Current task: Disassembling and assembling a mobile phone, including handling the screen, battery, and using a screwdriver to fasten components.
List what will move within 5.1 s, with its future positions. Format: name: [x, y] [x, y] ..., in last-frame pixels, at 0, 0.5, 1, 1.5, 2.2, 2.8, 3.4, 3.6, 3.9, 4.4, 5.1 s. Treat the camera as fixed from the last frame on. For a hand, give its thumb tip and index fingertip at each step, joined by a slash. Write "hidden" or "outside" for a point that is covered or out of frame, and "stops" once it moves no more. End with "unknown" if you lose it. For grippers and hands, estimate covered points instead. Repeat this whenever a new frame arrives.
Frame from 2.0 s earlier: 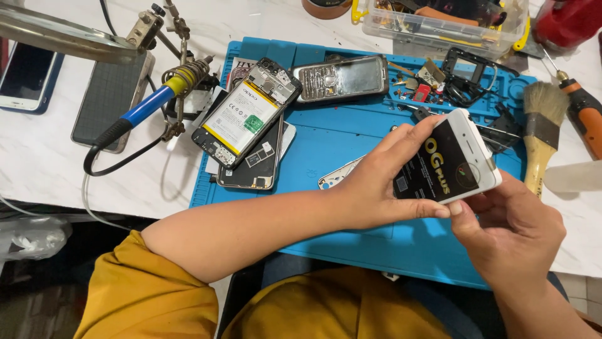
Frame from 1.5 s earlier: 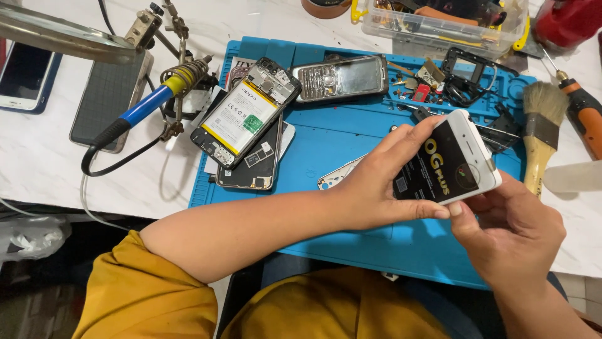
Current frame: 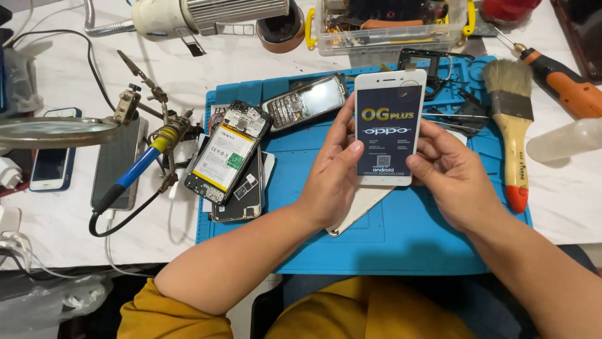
white Oppo smartphone with open back: [388, 128] [372, 142] [367, 146] [368, 151] [365, 151] [360, 142] [339, 128] [333, 124] [333, 123] [344, 123] [341, 121]
white phone back cover: [365, 202] [365, 202] [365, 202] [365, 202] [365, 202] [365, 202] [365, 202] [355, 207] [360, 203] [367, 205] [343, 214]
left hand: [359, 143]/[354, 96] [384, 166]/[361, 108] [371, 153]/[373, 118] [348, 156]/[402, 123] [327, 138]/[395, 121] [338, 143]/[377, 119] [296, 118]/[359, 98] [288, 116]/[356, 93] [289, 114]/[356, 93] [306, 115]/[367, 100] [304, 113]/[362, 102]
right hand: [410, 159]/[407, 117] [383, 209]/[392, 155] [370, 214]/[381, 165] [371, 215]/[368, 191] [381, 209]/[387, 202] [374, 214]/[379, 178] [402, 179]/[398, 178] [395, 177]/[392, 180] [384, 186]/[402, 191] [405, 204]/[418, 208] [367, 194]/[378, 202]

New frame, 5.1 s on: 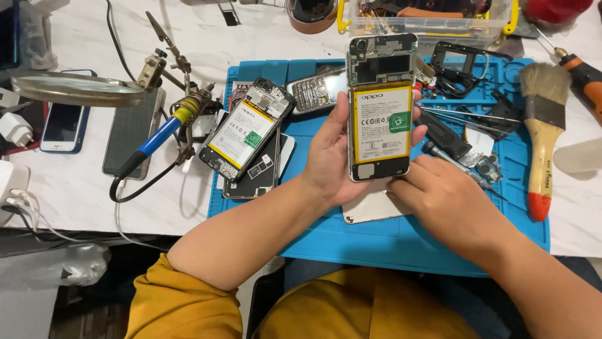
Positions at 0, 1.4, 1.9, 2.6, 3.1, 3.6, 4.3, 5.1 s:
white Oppo smartphone with open back: [381, 107] [396, 147] [397, 149] stops
left hand: [343, 95]/[405, 90] [369, 112]/[408, 122] [367, 113]/[408, 121] [369, 113]/[413, 121] [370, 109]/[426, 115] [369, 114]/[415, 120] [371, 116]/[411, 131] [386, 122]/[403, 116]
right hand: [393, 186]/[404, 195] [392, 118]/[385, 108] [392, 119]/[384, 116] [402, 116]/[389, 117] [441, 101]/[433, 97] [401, 123]/[403, 122] [403, 127]/[402, 131] [432, 124]/[427, 122]

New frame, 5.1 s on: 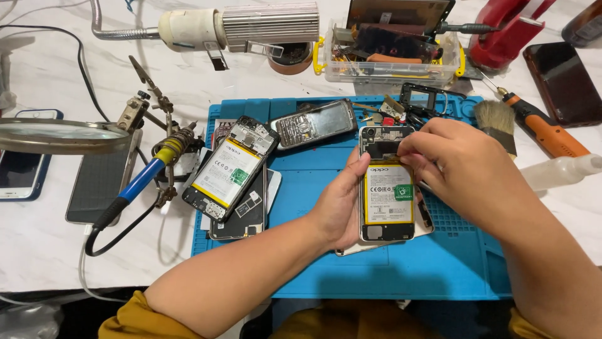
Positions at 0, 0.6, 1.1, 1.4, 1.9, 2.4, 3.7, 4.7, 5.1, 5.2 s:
white Oppo smartphone with open back: [387, 185] [388, 184] [387, 184] [389, 199] stops
left hand: [371, 156]/[385, 150] [371, 157]/[386, 150] [380, 161]/[388, 154] [396, 178]/[389, 164] [397, 180]/[384, 169] [397, 181]/[386, 169] [382, 172]/[383, 170] stops
right hand: [412, 157]/[408, 155] [409, 160]/[411, 155] [435, 148]/[438, 145] [426, 176]/[422, 164] [422, 181]/[411, 171] [423, 182]/[419, 174] [429, 181]/[412, 158] [399, 180]/[403, 175] stops

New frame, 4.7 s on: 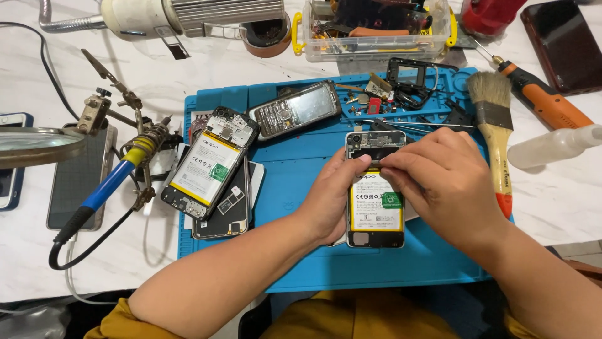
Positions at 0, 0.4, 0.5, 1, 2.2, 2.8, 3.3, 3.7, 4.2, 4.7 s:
left hand: [367, 159]/[373, 152] [366, 159]/[371, 153] [367, 160]/[371, 152] [366, 159]/[372, 152] [369, 163]/[373, 152] [375, 165]/[375, 156] [379, 166]/[375, 157] stops
right hand: [384, 167]/[388, 162] [386, 168]/[391, 163] [386, 167]/[392, 162] [396, 169]/[396, 161] [388, 167]/[394, 161] [392, 166]/[401, 164] [399, 169]/[404, 167] [419, 159]/[418, 158] [407, 168]/[413, 160] [411, 159]/[413, 159]

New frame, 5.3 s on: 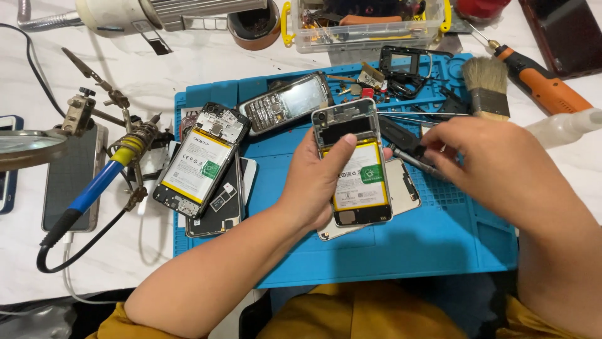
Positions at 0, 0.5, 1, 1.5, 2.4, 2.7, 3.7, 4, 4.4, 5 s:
white Oppo smartphone with open back: [353, 163] [342, 150] [332, 140] [335, 142] [334, 140] [340, 146] [380, 194] stops
gray precision screwdriver: [417, 163] [432, 158] [470, 172] [445, 198] [439, 189] [446, 185] [492, 176] [491, 179] [484, 180] [480, 181]
left hand: [356, 137]/[353, 130] [337, 122]/[333, 123] [322, 116]/[318, 114] [325, 120]/[328, 122] [324, 118]/[331, 117] [335, 124]/[333, 125] [387, 174]/[387, 163] [388, 172]/[387, 159] [388, 170]/[383, 148] [387, 170]/[374, 149]
right hand: [433, 160]/[430, 154] [439, 162]/[444, 159] [444, 192]/[468, 148] [419, 209]/[471, 200] [412, 203]/[461, 183] [420, 198]/[470, 176] [452, 178]/[539, 172] [442, 180]/[539, 171] [439, 186]/[524, 166] [438, 187]/[525, 179]

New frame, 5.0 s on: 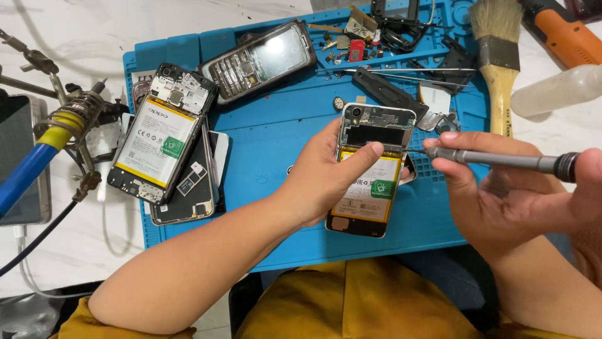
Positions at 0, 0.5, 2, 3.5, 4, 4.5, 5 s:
white Oppo smartphone with open back: [370, 170] [371, 174] [354, 166] stops
gray precision screwdriver: [499, 159] [481, 181] [439, 182] [437, 190] [437, 194] [413, 203] [420, 198]
left hand: [379, 143]/[363, 115] [379, 147]/[379, 132] [364, 133]/[359, 114] [367, 137]/[365, 119] [367, 137]/[361, 121] [360, 133]/[355, 119] [364, 137]/[361, 120]
right hand: [440, 162]/[578, 162] [451, 184]/[560, 196] [425, 172]/[497, 206] [417, 189]/[477, 217] [423, 192]/[499, 235] [409, 194]/[468, 256] [415, 183]/[477, 249]

